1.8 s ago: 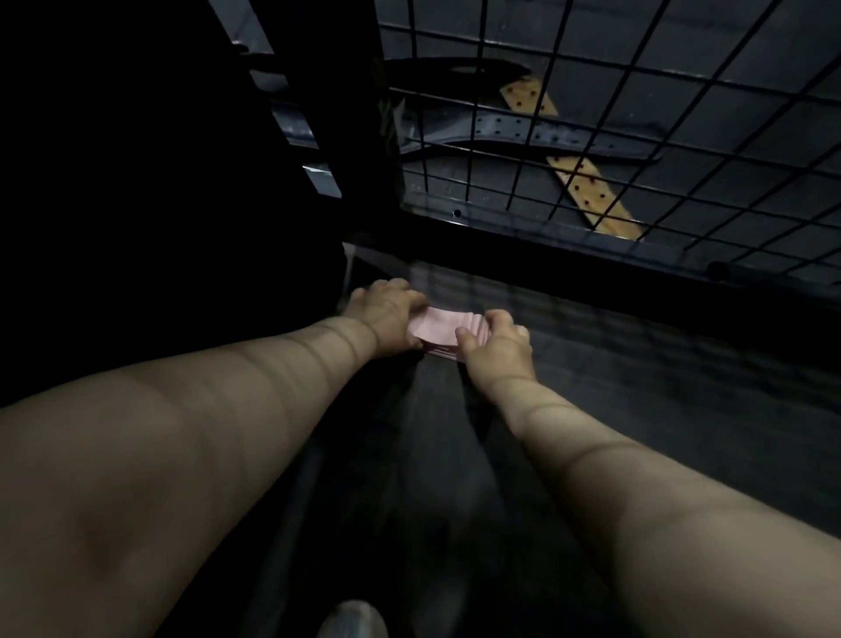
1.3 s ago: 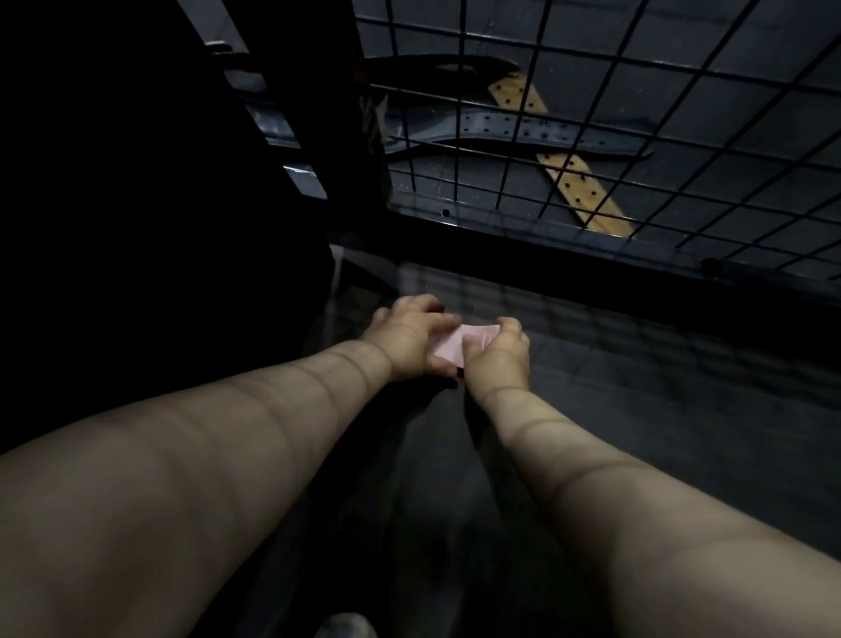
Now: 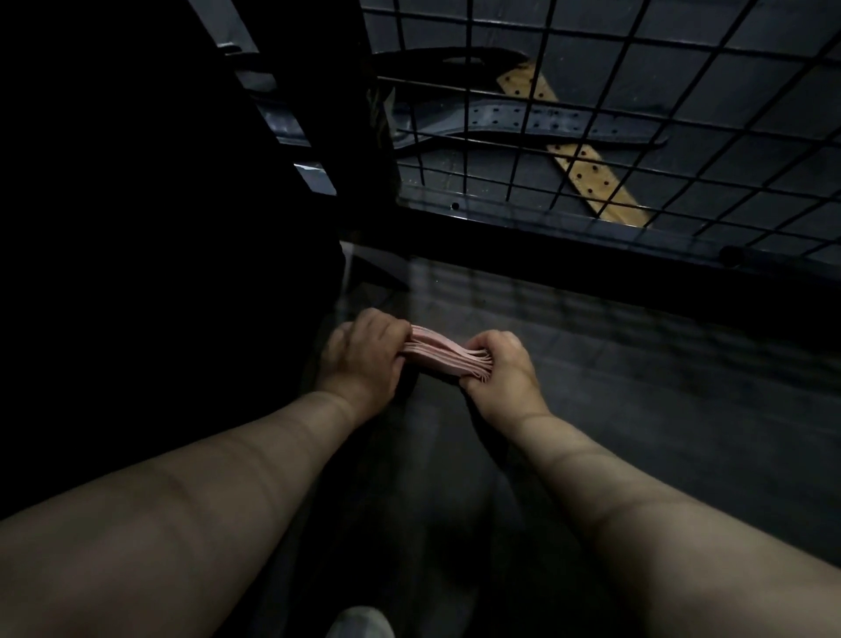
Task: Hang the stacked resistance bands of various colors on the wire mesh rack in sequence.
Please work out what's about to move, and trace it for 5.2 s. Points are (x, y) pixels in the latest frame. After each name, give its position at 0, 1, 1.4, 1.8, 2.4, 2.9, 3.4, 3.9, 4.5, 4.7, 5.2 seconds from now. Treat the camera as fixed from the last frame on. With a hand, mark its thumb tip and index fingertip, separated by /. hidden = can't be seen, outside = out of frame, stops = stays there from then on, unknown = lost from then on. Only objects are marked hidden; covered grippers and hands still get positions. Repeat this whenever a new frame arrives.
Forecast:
bundle of pink resistance bands: (442, 354) (451, 365) (451, 366) (489, 381) (641, 488) hidden hidden hidden hidden hidden hidden
left hand: (397, 372)/(402, 335) (400, 392)/(398, 381) (405, 395)/(401, 386) (479, 386)/(472, 367) (669, 412)/(668, 361) unknown
right hand: (469, 382)/(465, 353) (482, 378)/(485, 353) (479, 378)/(484, 353) (528, 389)/(505, 313) (706, 298)/(588, 327) unknown

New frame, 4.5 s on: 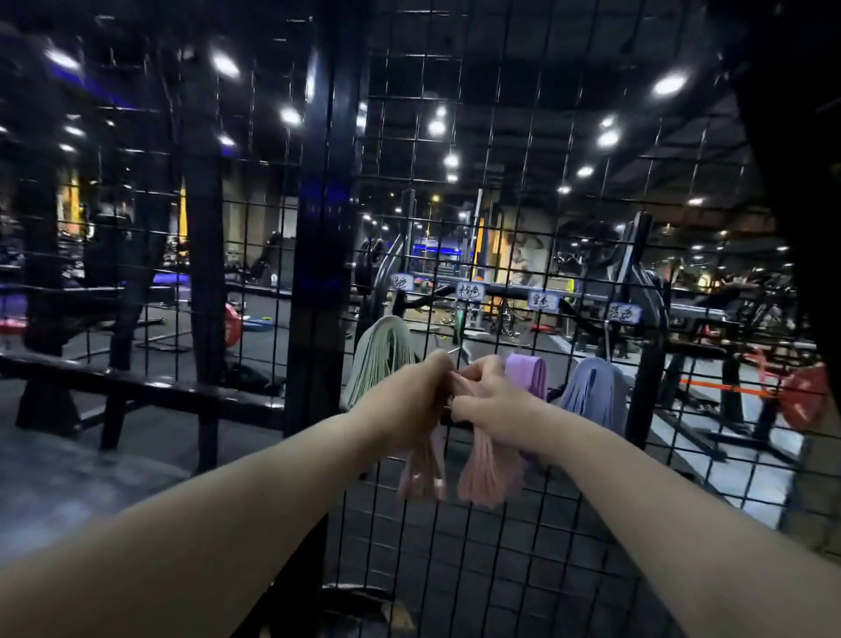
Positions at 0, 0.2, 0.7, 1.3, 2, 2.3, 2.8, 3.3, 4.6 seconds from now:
bundle of pink resistance bands: (467, 450) (460, 407) (451, 372) (448, 369) (456, 372) (459, 374) (449, 401) (450, 406) (452, 370)
left hand: (447, 389)/(449, 379) (433, 354)/(444, 351) (418, 328)/(434, 319) (439, 327)/(442, 324) (448, 328)/(449, 331) (437, 332)/(462, 335) (439, 351)/(448, 342) (452, 345)/(450, 350) (461, 397)/(452, 385)
right hand: (448, 408)/(463, 377) (446, 361)/(462, 341) (436, 325)/(448, 312) (452, 329)/(451, 323) (468, 339)/(464, 328) (464, 341)/(464, 333) (463, 354)/(463, 345) (472, 366)/(469, 336) (466, 411)/(467, 391)

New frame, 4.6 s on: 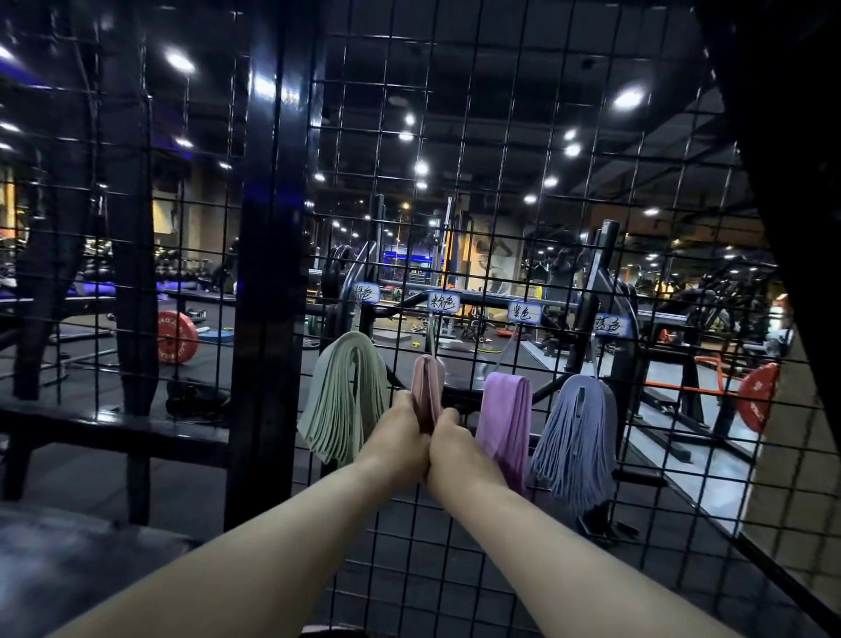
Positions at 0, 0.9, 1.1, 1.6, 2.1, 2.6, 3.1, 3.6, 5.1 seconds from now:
bundle of pink resistance bands: (426, 397) (421, 419) (417, 412) stops
left hand: (436, 426)/(426, 412) (411, 482)/(404, 509) (434, 514)/(417, 538) (504, 393)/(503, 368) (523, 386)/(513, 386) (509, 382)/(514, 382) (508, 441)/(505, 458) (585, 400)/(572, 353) (590, 448)/(589, 470)
right hand: (442, 443)/(443, 418) (471, 461)/(479, 478) (494, 411)/(509, 404) (516, 415)/(529, 399) (522, 405)/(499, 419) (511, 417)/(509, 405) (527, 445)/(521, 435) (587, 403)/(610, 381) (588, 456)/(601, 464)

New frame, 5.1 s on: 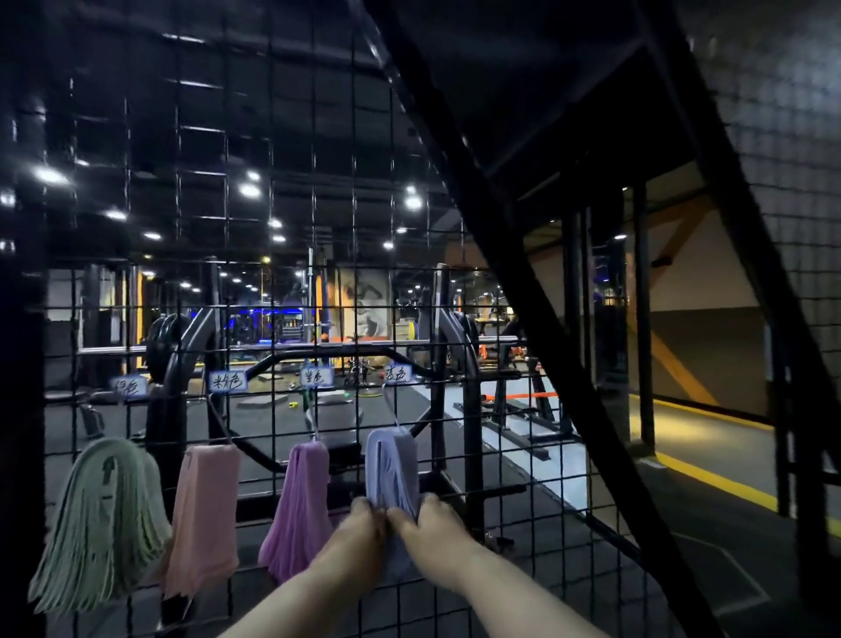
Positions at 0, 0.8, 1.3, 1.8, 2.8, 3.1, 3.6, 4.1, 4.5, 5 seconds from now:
left hand: (386, 496)/(390, 519) (385, 472)/(366, 474) (380, 469)/(372, 473) (373, 503)/(369, 497) (392, 554)/(385, 515) (378, 553)/(377, 527) (382, 550)/(373, 535) (375, 535)/(374, 517) (376, 535)/(382, 546) (372, 561)/(383, 543)
right hand: (390, 504)/(411, 505) (384, 460)/(406, 441) (394, 473)/(409, 453) (399, 491)/(396, 493) (401, 542)/(414, 518) (413, 536)/(424, 548) (396, 527)/(420, 537) (391, 538)/(423, 478) (415, 535)/(424, 521) (387, 564)/(439, 505)

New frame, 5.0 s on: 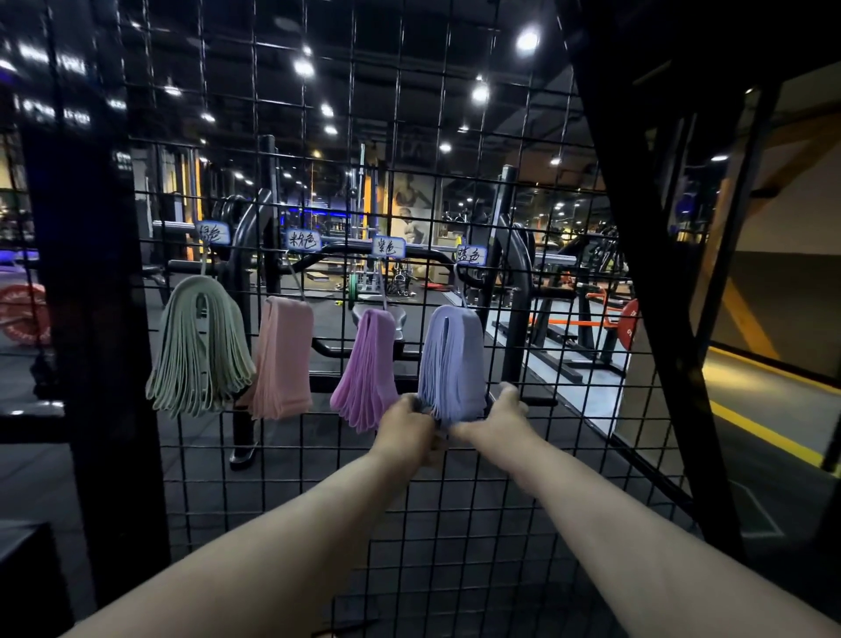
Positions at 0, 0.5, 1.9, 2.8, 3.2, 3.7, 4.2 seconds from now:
left hand: (429, 425)/(439, 412) (448, 428)/(430, 402) (435, 420)/(417, 409) (449, 321)/(445, 325) (445, 323)/(441, 331) (438, 330)/(439, 335) (448, 333)/(454, 305)
right hand: (443, 429)/(493, 391) (447, 398)/(476, 363) (480, 405)/(444, 351) (467, 362)/(465, 339) (469, 335)/(472, 334) (459, 338)/(472, 335) (467, 348)/(478, 305)

